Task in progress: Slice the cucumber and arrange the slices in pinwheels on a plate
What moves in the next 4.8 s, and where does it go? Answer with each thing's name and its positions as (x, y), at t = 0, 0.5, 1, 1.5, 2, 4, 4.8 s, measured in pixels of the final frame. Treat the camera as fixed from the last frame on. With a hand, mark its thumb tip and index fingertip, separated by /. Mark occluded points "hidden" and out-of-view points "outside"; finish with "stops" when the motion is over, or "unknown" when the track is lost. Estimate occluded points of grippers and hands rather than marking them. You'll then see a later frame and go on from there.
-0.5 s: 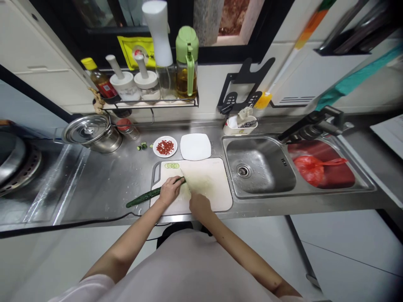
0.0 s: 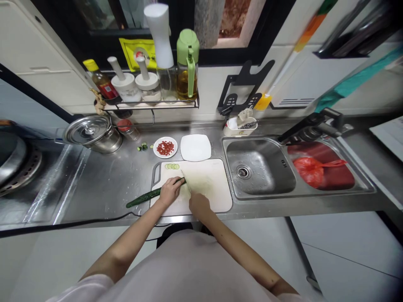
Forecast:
kitchen knife: (188, 186) (187, 186) (188, 184) (188, 185) (189, 182) (200, 187) (191, 187)
right hand: (193, 198)/(192, 197) (192, 196)/(191, 195) (193, 196)/(192, 194) (194, 196)/(192, 195) (197, 195)/(195, 193) (206, 198)/(208, 190) (196, 198)/(196, 196)

